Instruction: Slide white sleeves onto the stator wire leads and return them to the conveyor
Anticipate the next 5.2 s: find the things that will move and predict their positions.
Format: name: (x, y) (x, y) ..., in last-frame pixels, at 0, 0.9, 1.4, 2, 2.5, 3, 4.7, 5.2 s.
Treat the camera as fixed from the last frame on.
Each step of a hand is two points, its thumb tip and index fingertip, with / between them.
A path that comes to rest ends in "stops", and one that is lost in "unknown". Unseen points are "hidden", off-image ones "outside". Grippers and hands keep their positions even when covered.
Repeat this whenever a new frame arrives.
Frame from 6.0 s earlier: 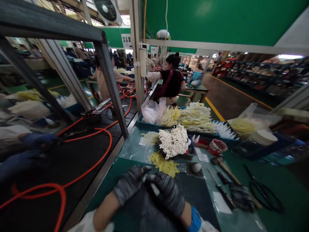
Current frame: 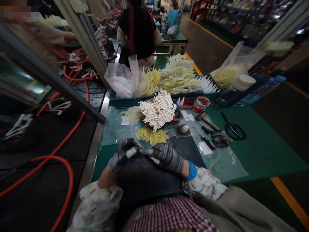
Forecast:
black scissors: (233, 129) (233, 129) (233, 129) (233, 129) (239, 131) (141, 167) (145, 164) (146, 164)
left hand: (140, 148)/(138, 149) (141, 153)/(144, 151) (141, 153)/(139, 150) (136, 157)/(136, 152) (129, 165)/(134, 152) (128, 166)/(131, 154) (138, 168)/(141, 161) (140, 171)/(144, 164)
right hand: (150, 157)/(145, 154) (156, 155)/(148, 153) (151, 156)/(145, 154) (228, 121)/(233, 130) (227, 126)/(236, 133) (144, 175)/(145, 158) (146, 172)/(148, 157) (147, 171)/(148, 158)

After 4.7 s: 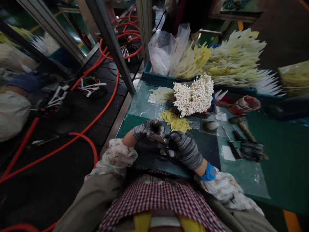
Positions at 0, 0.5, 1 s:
black scissors: (163, 140) (163, 141) (170, 135)
left hand: (159, 141)/(160, 136) (159, 144)/(161, 140) (156, 129)/(155, 127)
right hand: (161, 148)/(165, 137) (161, 147)/(164, 137) (166, 143)/(172, 132)

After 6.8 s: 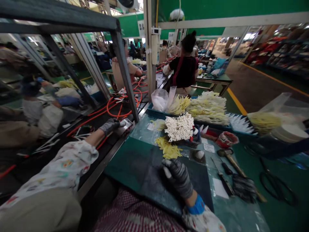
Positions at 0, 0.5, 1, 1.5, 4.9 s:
right hand: (167, 166)/(162, 163) (161, 168)/(156, 166) (136, 144)/(135, 138) (139, 142)/(140, 137) (149, 138)/(148, 140)

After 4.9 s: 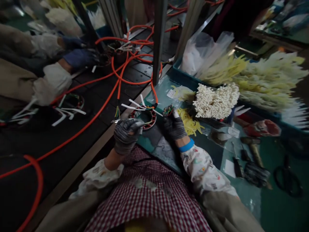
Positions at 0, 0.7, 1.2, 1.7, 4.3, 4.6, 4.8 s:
stator with white-sleeved leads and orange cable: (144, 118) (144, 119) (142, 119) (143, 119) (146, 132) (144, 129) (148, 130)
left hand: (140, 125)/(144, 125) (137, 128)/(144, 128) (140, 129)/(141, 128) (121, 131)/(120, 126) unknown
right hand: (171, 107)/(167, 108) (170, 109)/(166, 112) (141, 125)/(140, 123) (140, 127)/(140, 124) (149, 142)/(142, 142) (156, 141)/(153, 139) (150, 140)/(151, 128)

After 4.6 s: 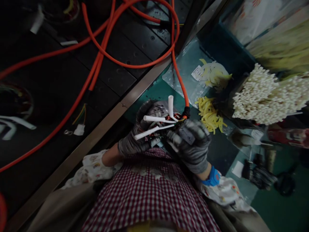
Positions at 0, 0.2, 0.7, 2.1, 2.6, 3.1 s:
stator with white-sleeved leads and orange cable: (158, 124) (162, 124) (165, 124) hidden hidden (167, 123)
small white rounded lump: (246, 140) (246, 140) (246, 140) (246, 140) (249, 141) (205, 145)
right hand: (171, 137)/(166, 134) (162, 134)/(165, 121) (163, 135)/(167, 118) (259, 155)/(263, 155) (245, 136)/(248, 137) (201, 149)/(205, 141)

